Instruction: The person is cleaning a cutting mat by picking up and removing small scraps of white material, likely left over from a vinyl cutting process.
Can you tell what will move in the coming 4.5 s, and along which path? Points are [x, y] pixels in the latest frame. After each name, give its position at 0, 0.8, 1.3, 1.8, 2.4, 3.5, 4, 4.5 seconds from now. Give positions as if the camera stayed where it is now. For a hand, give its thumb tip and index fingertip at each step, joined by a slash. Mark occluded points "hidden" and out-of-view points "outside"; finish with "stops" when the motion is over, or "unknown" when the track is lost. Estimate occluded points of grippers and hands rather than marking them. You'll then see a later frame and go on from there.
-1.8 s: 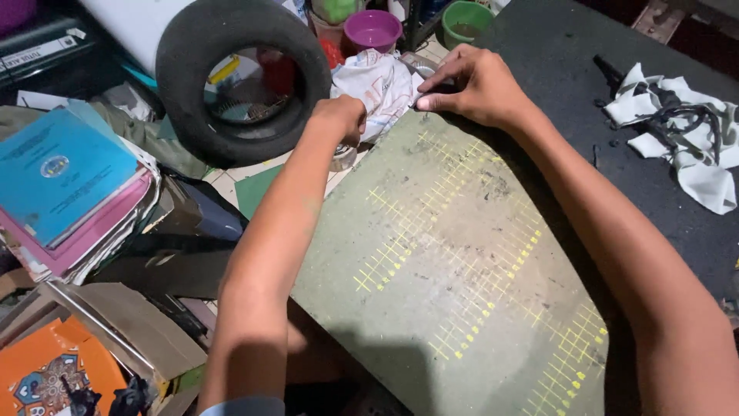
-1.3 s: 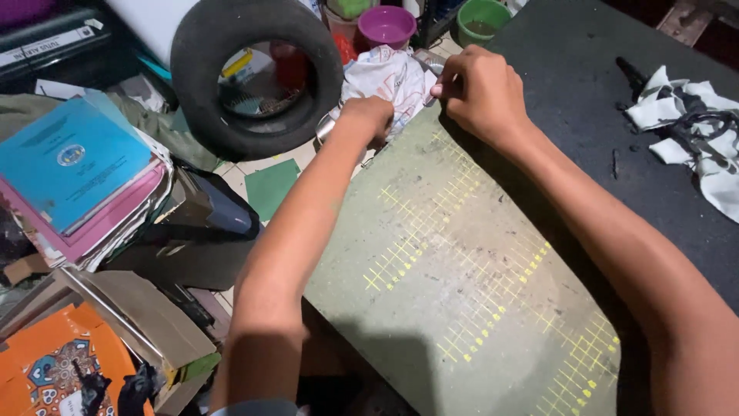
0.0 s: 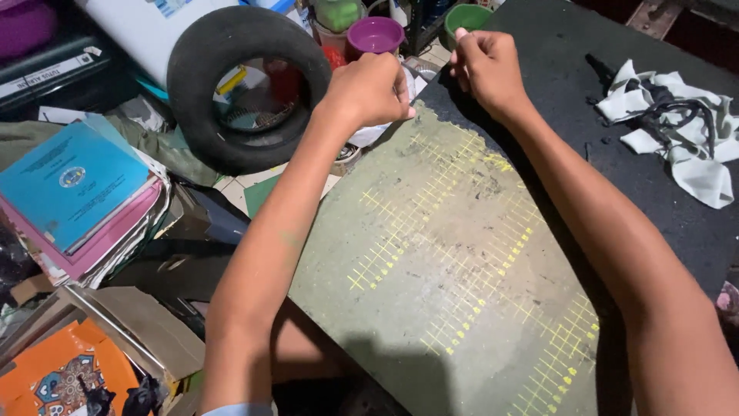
left hand: [408, 113]/[399, 115] [406, 108]/[397, 114] [406, 81]/[387, 89] [401, 109]/[405, 108] [381, 103]/[399, 102] [403, 97]/[402, 102] [401, 108]/[390, 109] [380, 73]/[380, 84]

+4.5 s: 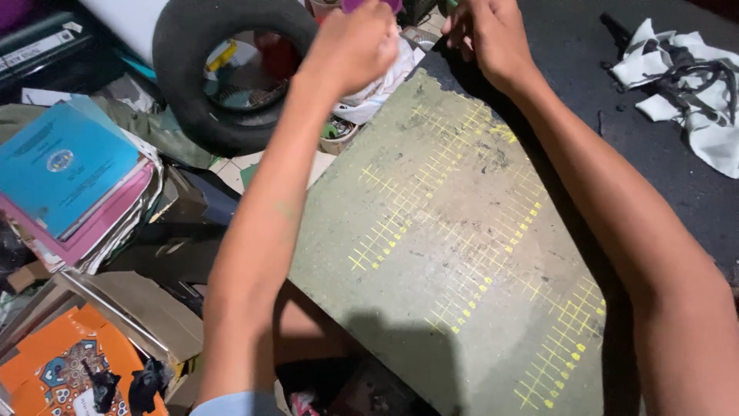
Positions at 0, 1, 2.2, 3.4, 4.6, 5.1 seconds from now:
left hand: [380, 39]/[380, 51] [412, 36]/[398, 60] [427, 30]/[415, 47] [444, 34]/[424, 50] [412, 40]/[432, 27] [440, 53]/[432, 37]
right hand: outside/[448, 35] [445, 4]/[454, 44] outside/[465, 24] [443, 4]/[461, 40] outside/[464, 22] [450, 1]/[460, 27]

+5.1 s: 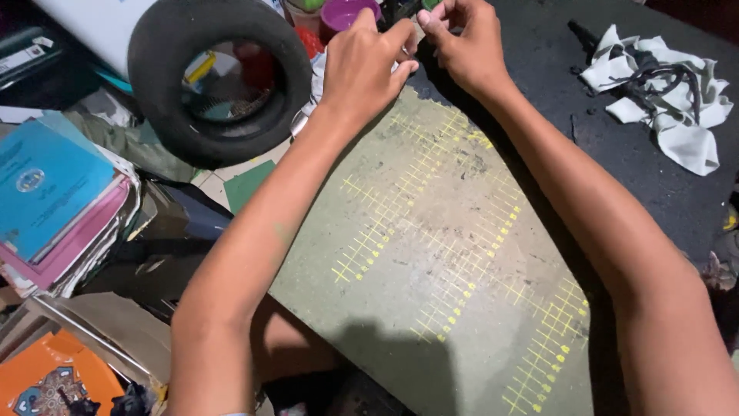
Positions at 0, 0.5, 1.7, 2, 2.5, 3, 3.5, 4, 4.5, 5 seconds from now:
left hand: [413, 60]/[404, 45] [386, 51]/[408, 39] [381, 57]/[404, 59] [414, 67]/[410, 61] [394, 83]/[400, 73] [402, 72]/[410, 67] [383, 82]/[409, 76] [411, 95]/[412, 83] [439, 86]/[438, 86] [428, 69]/[437, 61]
right hand: [420, 10]/[431, 35] [417, 14]/[428, 36] [408, 23]/[415, 33] [430, 24]/[426, 23] [410, 31]/[414, 26] [350, 282]/[362, 273] [437, 209]/[463, 207] [488, 116]/[494, 123] [489, 115]/[499, 119] [488, 114]/[502, 119]

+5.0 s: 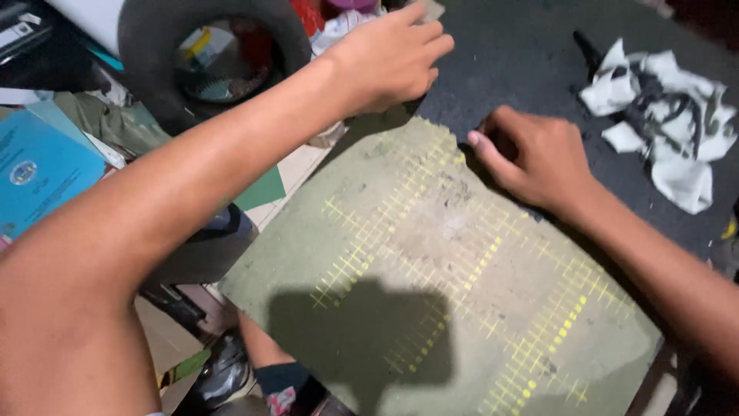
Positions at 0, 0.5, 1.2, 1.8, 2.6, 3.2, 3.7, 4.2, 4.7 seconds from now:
left hand: [416, 82]/[427, 71] [406, 103]/[401, 112] [416, 104]/[408, 92] [410, 120]/[408, 113] [400, 114]/[404, 91] [405, 99]/[408, 99] [410, 104]/[403, 107] [398, 103]/[417, 82] [416, 86]/[418, 74]

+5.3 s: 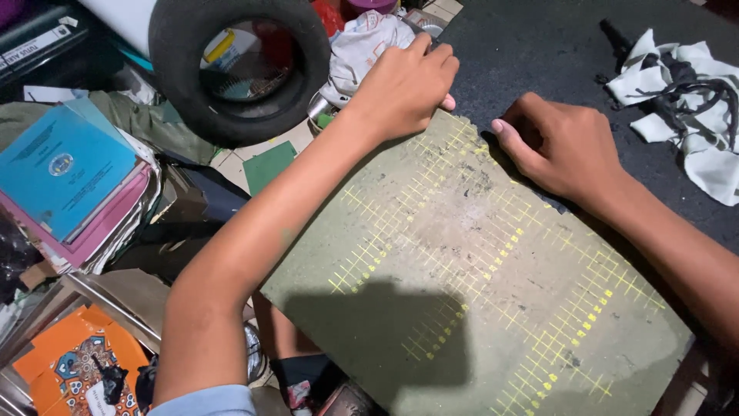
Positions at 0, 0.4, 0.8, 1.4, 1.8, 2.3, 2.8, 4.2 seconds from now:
left hand: [450, 97]/[437, 78] [454, 81]/[430, 83] [446, 102]/[438, 96] [436, 80]/[428, 78] [434, 57]/[442, 76] [441, 87]/[435, 91] [435, 80]/[430, 81] [438, 90]/[429, 81]

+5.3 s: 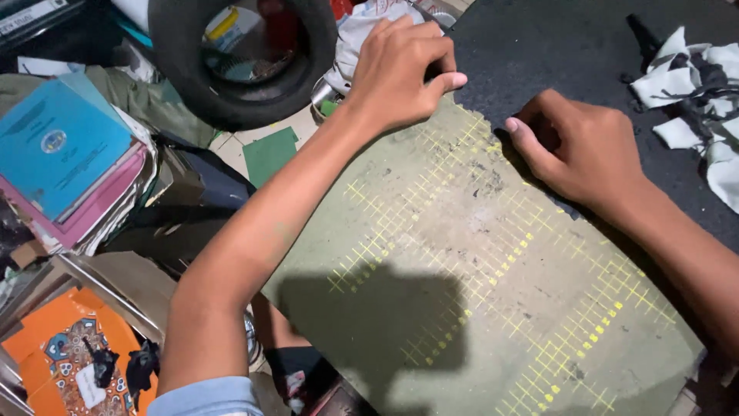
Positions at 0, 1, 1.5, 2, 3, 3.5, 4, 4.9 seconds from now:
left hand: [465, 79]/[442, 79] [473, 94]/[451, 74] [450, 67]/[435, 72] [435, 20]/[439, 20] [455, 65]/[436, 73] [458, 76]/[431, 76] [456, 84]/[436, 78] [454, 51]/[434, 71]

